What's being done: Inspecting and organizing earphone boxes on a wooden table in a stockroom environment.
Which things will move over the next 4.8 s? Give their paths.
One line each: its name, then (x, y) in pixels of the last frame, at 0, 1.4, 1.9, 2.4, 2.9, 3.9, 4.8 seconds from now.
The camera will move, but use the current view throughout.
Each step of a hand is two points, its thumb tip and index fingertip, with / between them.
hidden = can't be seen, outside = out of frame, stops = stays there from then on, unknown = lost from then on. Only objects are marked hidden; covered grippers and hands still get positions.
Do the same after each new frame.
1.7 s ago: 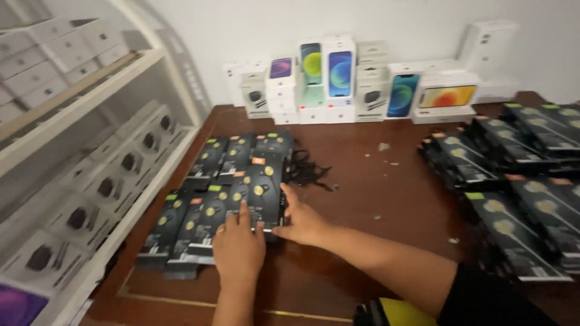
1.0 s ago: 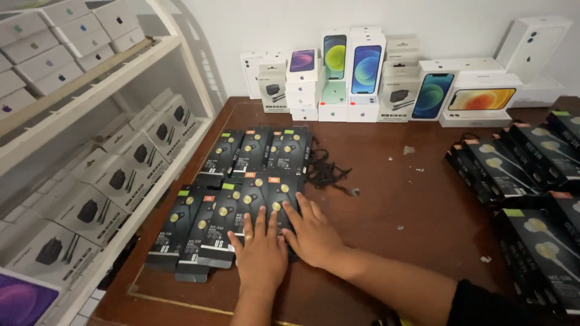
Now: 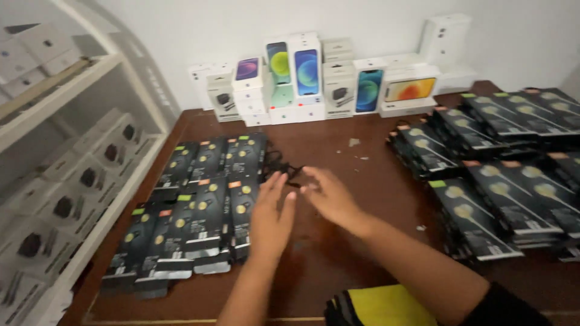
left hand: (292, 196)/(285, 175) (355, 212)/(345, 193) (355, 213)/(346, 193) (355, 212)/(346, 193) (355, 213)/(345, 193) (355, 213)/(346, 193) (367, 193)/(366, 181)
right hand: (303, 190)/(305, 169) (358, 210)/(356, 193) (359, 210)/(356, 193) (359, 210)/(357, 193) (358, 210)/(357, 193) (359, 210)/(357, 193) (370, 197)/(363, 177)

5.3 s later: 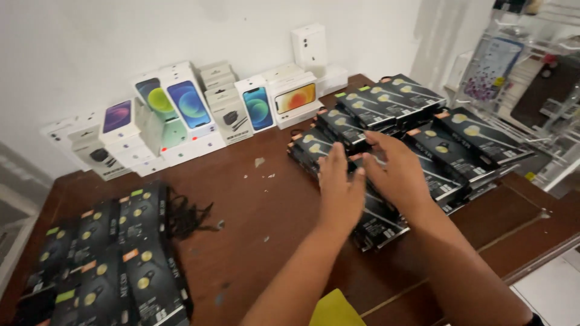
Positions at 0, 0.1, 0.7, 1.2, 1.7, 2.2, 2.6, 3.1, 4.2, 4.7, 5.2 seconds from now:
black earphone box with orange logo and white earbuds pictured: (384, 179) (384, 179) (384, 174) (388, 163) (333, 169) (265, 193) (267, 183) (270, 181) (271, 186) (286, 192) (296, 198)
left hand: (359, 173)/(337, 146) (378, 179)/(351, 151) (390, 200)/(364, 183) (388, 197)/(370, 177) (332, 212)/(316, 186) (262, 222)/(243, 199) (265, 225)/(248, 200) (277, 229)/(254, 202) (267, 224)/(269, 203) (278, 229)/(271, 207) (287, 241)/(277, 207)
right hand: (361, 157)/(365, 135) (376, 159)/(379, 140) (387, 181)/(396, 170) (385, 175)/(397, 161) (338, 198)/(340, 171) (282, 213)/(277, 183) (285, 213)/(287, 181) (287, 211)/(291, 181) (280, 223)/(280, 194) (282, 225)/(299, 180) (302, 201)/(323, 158)

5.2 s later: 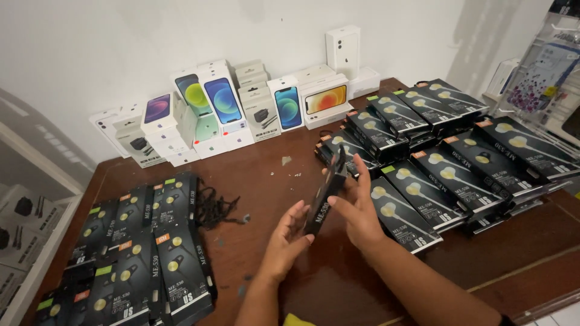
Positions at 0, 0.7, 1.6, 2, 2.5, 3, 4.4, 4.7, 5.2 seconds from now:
black earphone box with orange logo and white earbuds pictured: (325, 195) (308, 208) (302, 217) (302, 222) (288, 211) (295, 202) (319, 204) (321, 206) (306, 195)
left hand: (312, 237)/(303, 203) (305, 230)/(290, 196) (298, 229)/(285, 194) (300, 228)/(286, 196) (280, 224)/(267, 196) (254, 213)/(254, 204) (302, 247)/(297, 203) (312, 248)/(303, 204) (316, 240)/(303, 203)
right hand: (330, 198)/(354, 158) (311, 231)/(329, 170) (313, 229)/(305, 195) (313, 221)/(310, 208) (304, 220)/(307, 195) (329, 203)/(323, 187) (334, 202)/(362, 165) (340, 203)/(358, 166) (306, 221)/(329, 173)

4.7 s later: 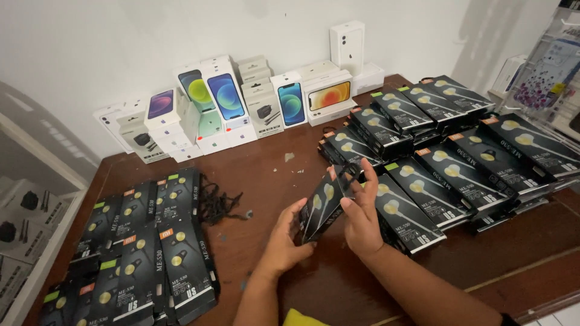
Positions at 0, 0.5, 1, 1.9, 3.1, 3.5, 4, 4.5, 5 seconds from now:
black earphone box with orange logo and white earbuds pictured: (324, 203) (309, 192) (306, 191) (318, 205) (314, 203) (318, 200) (330, 197) (304, 178) (300, 179)
left hand: (315, 244)/(306, 200) (318, 237)/(306, 199) (313, 236)/(303, 197) (310, 245)/(309, 203) (316, 233)/(296, 197) (321, 233)/(300, 200) (325, 243)/(304, 198) (314, 223)/(280, 191) (296, 215)/(283, 194)
right hand: (343, 200)/(362, 162) (309, 217)/(333, 169) (307, 226)/(325, 179) (335, 205)/(354, 163) (339, 198)/(328, 174) (351, 189)/(333, 170) (344, 185)/(350, 167) (310, 213)/(314, 186) (316, 203)/(319, 180)

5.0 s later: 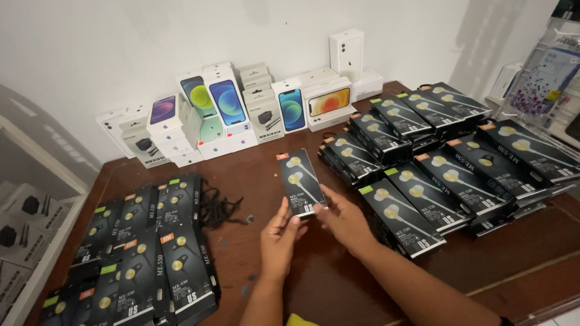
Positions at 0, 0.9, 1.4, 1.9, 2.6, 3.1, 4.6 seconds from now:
black earphone box with orange logo and white earbuds pictured: (301, 183) (295, 186) (310, 200) (304, 207) (291, 201) (297, 207) (288, 190)
left hand: (297, 219)/(284, 198) (297, 224)/(283, 201) (289, 226)/(288, 203) (307, 221)/(278, 193) (301, 220)/(302, 200) (309, 225)/(294, 196) (299, 217)/(273, 197)
right hand: (317, 207)/(320, 184) (320, 218)/(316, 192) (329, 197)/(332, 176) (323, 219)/(319, 202) (312, 216)/(313, 207) (305, 227)/(306, 206) (309, 228)/(312, 191)

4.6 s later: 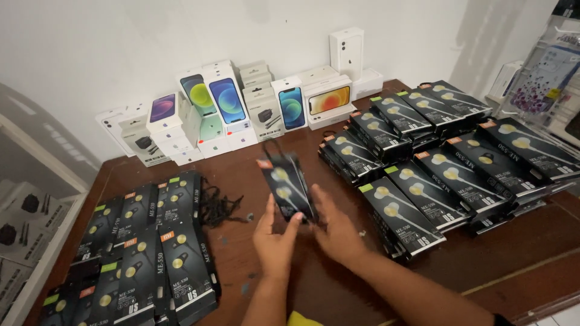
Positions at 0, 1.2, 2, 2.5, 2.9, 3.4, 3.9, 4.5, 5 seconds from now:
black earphone box with orange logo and white earbuds pictured: (288, 188) (300, 210) (289, 201) (292, 200) (292, 200) (293, 205) (290, 200) (315, 176) (314, 180)
left hand: (299, 215)/(274, 195) (298, 219)/(279, 190) (301, 218)/(297, 192) (303, 218)/(311, 197) (310, 219)/(314, 198) (306, 219)/(295, 195) (278, 215)/(252, 196) (305, 217)/(296, 201) (298, 215)/(287, 200)
right hand: (310, 226)/(312, 189) (304, 225)/(302, 209) (314, 219)/(311, 201) (318, 222)/(313, 193) (322, 224)/(315, 195) (313, 224)/(312, 195) (315, 215)/(308, 196) (328, 199)/(326, 183) (318, 207)/(317, 196)

